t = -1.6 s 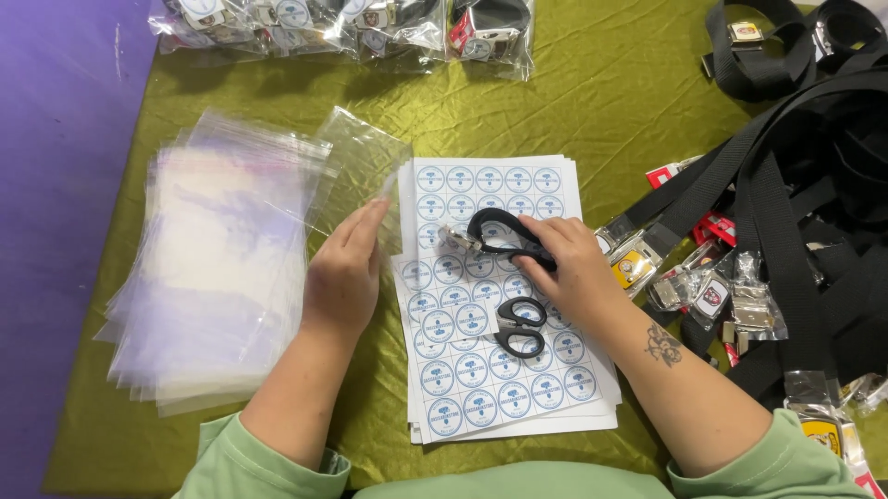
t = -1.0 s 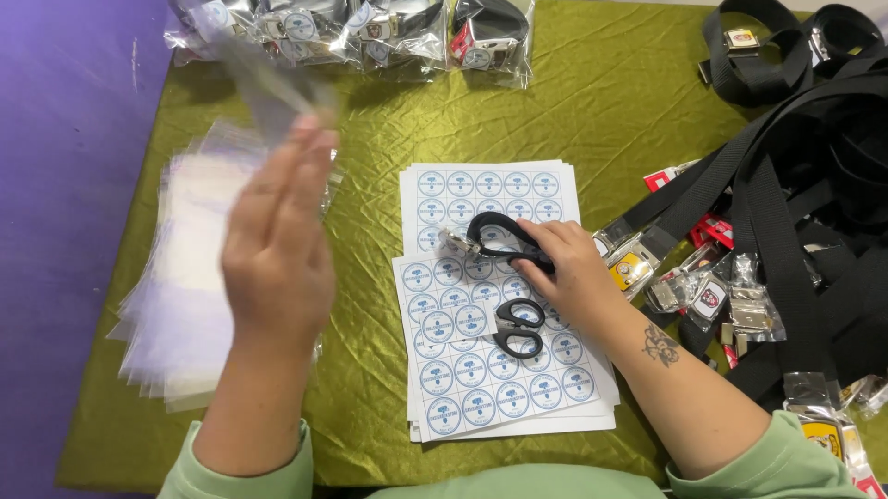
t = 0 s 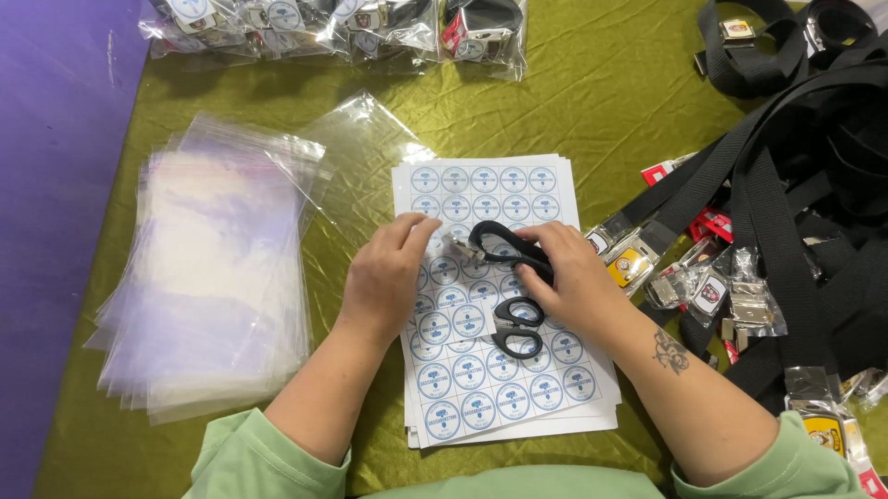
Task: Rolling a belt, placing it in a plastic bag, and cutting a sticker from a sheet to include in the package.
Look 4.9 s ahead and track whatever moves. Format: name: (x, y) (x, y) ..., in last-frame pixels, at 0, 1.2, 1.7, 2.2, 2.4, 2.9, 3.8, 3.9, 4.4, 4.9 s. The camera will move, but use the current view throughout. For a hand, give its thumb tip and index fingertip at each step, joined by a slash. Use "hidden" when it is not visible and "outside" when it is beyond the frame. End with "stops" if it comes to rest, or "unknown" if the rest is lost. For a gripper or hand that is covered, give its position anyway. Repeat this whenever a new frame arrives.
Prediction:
black belt with metal buckle: (502, 247) (503, 240) (500, 271) (507, 259) (510, 255) (501, 252) (485, 259) (496, 254) (498, 241) (522, 224)
clear plastic bag: (372, 172) (374, 174) (417, 176) (421, 163) (414, 166) (390, 177) (408, 187) (424, 189) (425, 183) (462, 150)
left hand: (414, 245)/(433, 223) (417, 249)/(430, 231) (439, 256)/(452, 230) (441, 253)/(470, 218) (446, 256)/(484, 221) (448, 247)/(455, 238) (455, 252)/(464, 244) (460, 260)/(469, 252) (480, 270)/(491, 267) (356, 227)/(354, 190)
right hand: (521, 271)/(515, 234) (510, 252)/(511, 233) (503, 277)/(497, 254) (507, 261)/(510, 247) (511, 258)/(516, 245) (509, 263)/(511, 242) (503, 276)/(495, 265) (507, 265)/(506, 250) (511, 256)/(536, 212) (536, 244)/(541, 217)

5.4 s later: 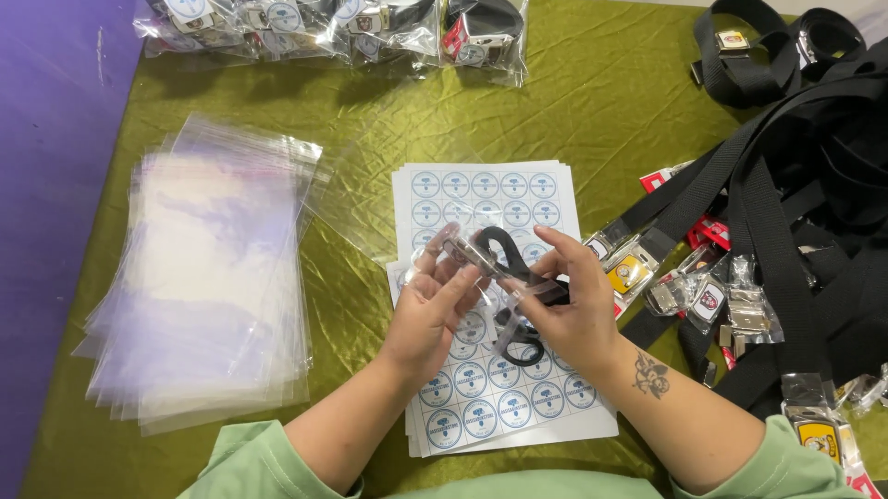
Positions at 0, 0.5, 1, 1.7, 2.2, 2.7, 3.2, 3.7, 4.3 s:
black belt with metal buckle: (502, 263) (479, 255) (462, 247) (482, 245) (466, 251) (479, 242) (482, 251) (491, 244) (479, 248)
clear plastic bag: (413, 208) (392, 214) (380, 204) (415, 196) (388, 205) (414, 209) (407, 211) (447, 224) (461, 245)
left hand: (474, 272)/(460, 231) (446, 245)/(445, 231) (440, 242)/(432, 227) (494, 287)/(465, 233) (459, 252)/(434, 214) (490, 284)/(456, 230) (480, 273)/(434, 217) (480, 272)/(486, 240) (498, 292)/(488, 239)
right hand: (512, 280)/(542, 226) (484, 301)/(519, 244) (497, 291)/(491, 269) (501, 295)/(490, 283) (500, 294)/(491, 285) (503, 290)/(492, 274) (494, 303)/(487, 291) (500, 290)/(500, 274) (499, 309)/(485, 292)

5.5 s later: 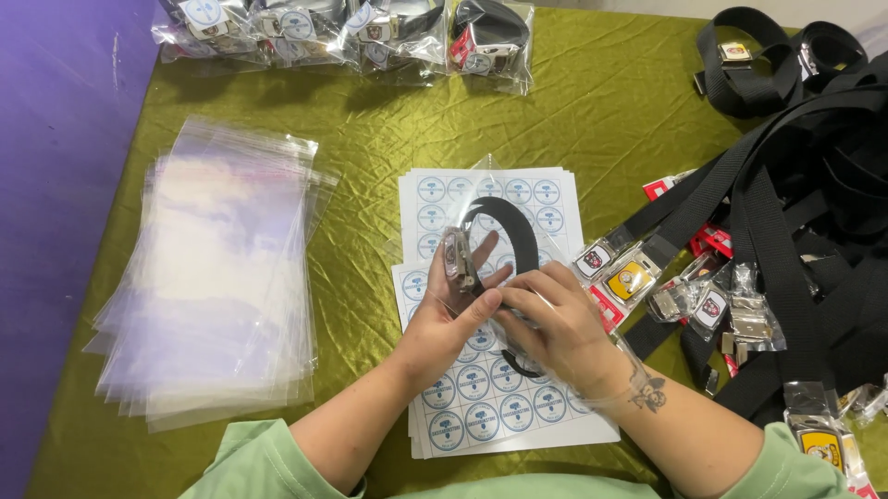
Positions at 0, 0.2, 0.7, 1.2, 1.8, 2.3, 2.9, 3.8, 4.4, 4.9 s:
black belt with metal buckle: (493, 251) (500, 246) (478, 253) (476, 261) (470, 259) (476, 251) (489, 234) (456, 225) (441, 200) (441, 200)
clear plastic bag: (511, 280) (525, 283) (508, 285) (508, 288) (507, 285) (515, 281) (541, 270) (513, 249) (501, 208) (501, 208)
black-handled scissors: (520, 356) (520, 356) (520, 356) (520, 356) (520, 356) (520, 356) (520, 356) (520, 356) (520, 356) (513, 323)
short strip of blue logo stickers: (480, 337) (480, 337) (480, 337) (480, 337) (480, 337) (480, 337) (480, 337) (480, 337) (480, 321) (455, 242)
left hand: (501, 294)/(457, 224) (520, 313)/(499, 247) (406, 243)/(446, 216) (436, 250)/(446, 216) (439, 246)/(444, 214) (447, 254)/(459, 222) (444, 248)/(456, 235) (442, 281)/(457, 272) (493, 353)/(473, 313) (460, 279)/(459, 272)
right hand: (496, 310)/(492, 293) (505, 303)/(500, 291) (494, 308)/(489, 295) (496, 316)/(492, 306) (481, 317)/(476, 278) (497, 302)/(487, 270) (509, 277)/(523, 241) (524, 264)/(501, 245) (622, 252)/(617, 256) (549, 360)/(542, 336)

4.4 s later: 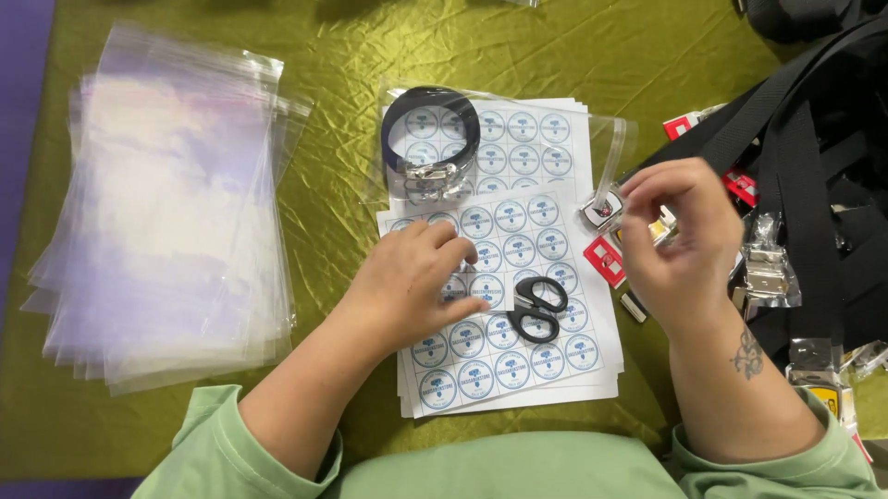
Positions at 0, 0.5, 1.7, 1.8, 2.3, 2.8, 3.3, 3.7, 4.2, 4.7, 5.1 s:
black-handled scissors: (530, 308) (518, 299) (575, 217) (575, 215) (588, 211) (507, 292) (495, 289) (495, 285) stops
short strip of blue logo stickers: (476, 291) (455, 218) (506, 267) (486, 227) (489, 238) (421, 177) (444, 208) stops
left hand: (486, 310)/(465, 267) (451, 231)/(450, 223) (493, 288)/(493, 286) (481, 250)/(484, 248) (484, 250)/(487, 248) (429, 199)/(428, 205) (455, 231)/(441, 241) (461, 236)/(442, 248) stops
right hand: (639, 202)/(634, 207) (545, 317)/(539, 293) (525, 245)/(547, 226) (525, 245)/(545, 225) (534, 237)/(558, 219) (499, 339)/(487, 298) (498, 324)/(476, 286) (498, 319)/(472, 272) (496, 317)/(472, 278) (495, 317)/(477, 283) (490, 313)/(469, 275)

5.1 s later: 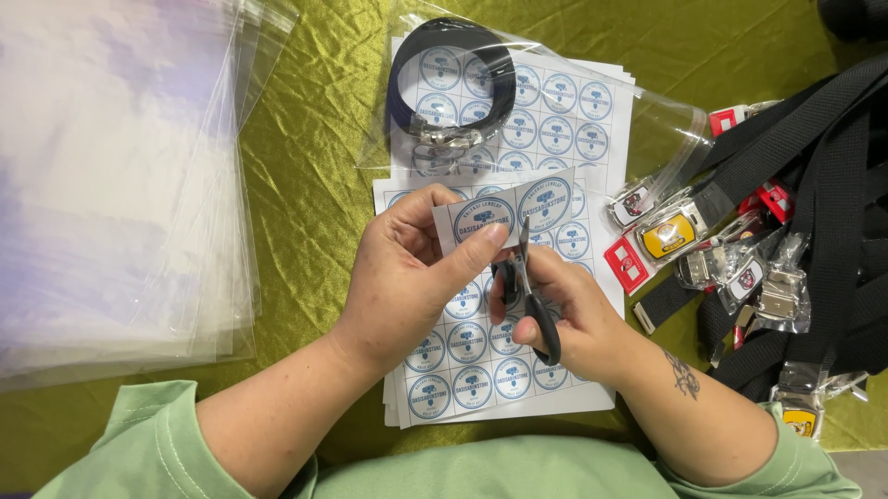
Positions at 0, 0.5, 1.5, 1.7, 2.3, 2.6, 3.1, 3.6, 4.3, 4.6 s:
black-handled scissors: (527, 288) (521, 280) (514, 278) (515, 279) (516, 278) (516, 276) (550, 241) (535, 277) stops
short strip of blue logo stickers: (509, 213) (506, 212) (496, 221) (499, 225) (502, 232) (503, 236) (421, 195) (501, 279) hidden hidden
single blue logo sticker: hidden hidden hidden hidden hidden hidden (478, 178) (541, 287) (638, 143) (535, 146)
left hand: (498, 232)/(472, 240) (497, 230)/(461, 241) (485, 217)/(477, 221) (489, 225)/(480, 226) (494, 230)/(483, 229) (497, 228)/(483, 231) (443, 185)/(416, 153) (530, 282)/(540, 254) (455, 185)/(418, 92) (431, 175)/(416, 90)
right hand: (523, 332)/(485, 268) (510, 319)/(498, 305) (495, 323)/(507, 311) (499, 323)/(512, 309) (500, 317)/(507, 308) (495, 314)/(513, 305) (555, 265)/(577, 234) (551, 307)/(546, 277) (659, 137)/(647, 124) (560, 150)/(544, 138)

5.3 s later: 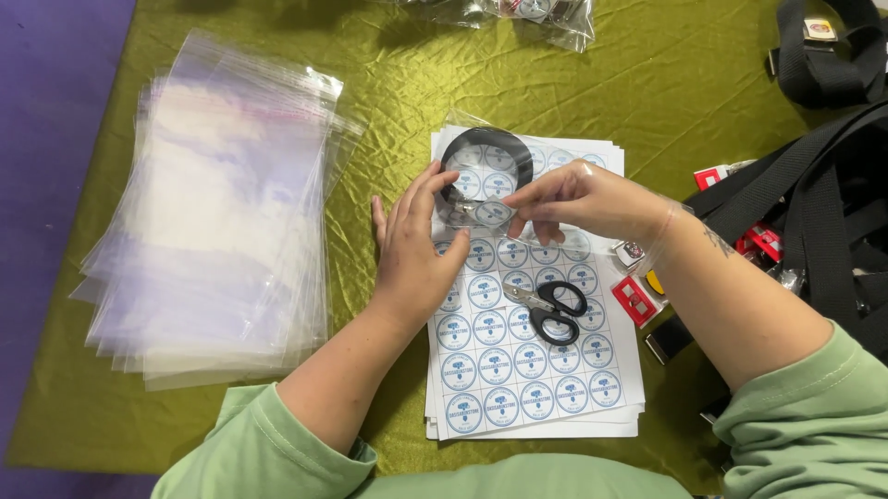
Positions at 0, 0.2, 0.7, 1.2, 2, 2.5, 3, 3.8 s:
black belt with metal buckle: (486, 172) (487, 172) (490, 176) (485, 166) (478, 174) (507, 182) (498, 254) (499, 232)
clear plastic bag: (552, 194) (559, 195) (563, 200) (546, 173) (531, 157) (568, 141) (537, 184) (542, 154)
single blue logo sticker: (491, 213) (483, 216) (480, 219) (494, 208) (509, 213) (548, 215) (558, 270) (560, 244)
left hand: (465, 234)/(458, 176) (465, 236)/(459, 179) (467, 241)/(462, 181) (479, 251)/(464, 187) (479, 261)/(495, 259) (469, 212)/(458, 175) (472, 208)/(472, 195) (456, 197)/(451, 191)
right hand: (526, 216)/(500, 209) (510, 219)/(501, 211) (499, 215)/(509, 212) (624, 163)/(617, 165) (556, 199)/(555, 209) (612, 176)/(603, 190) (605, 195)/(594, 209) (591, 197)/(582, 188)

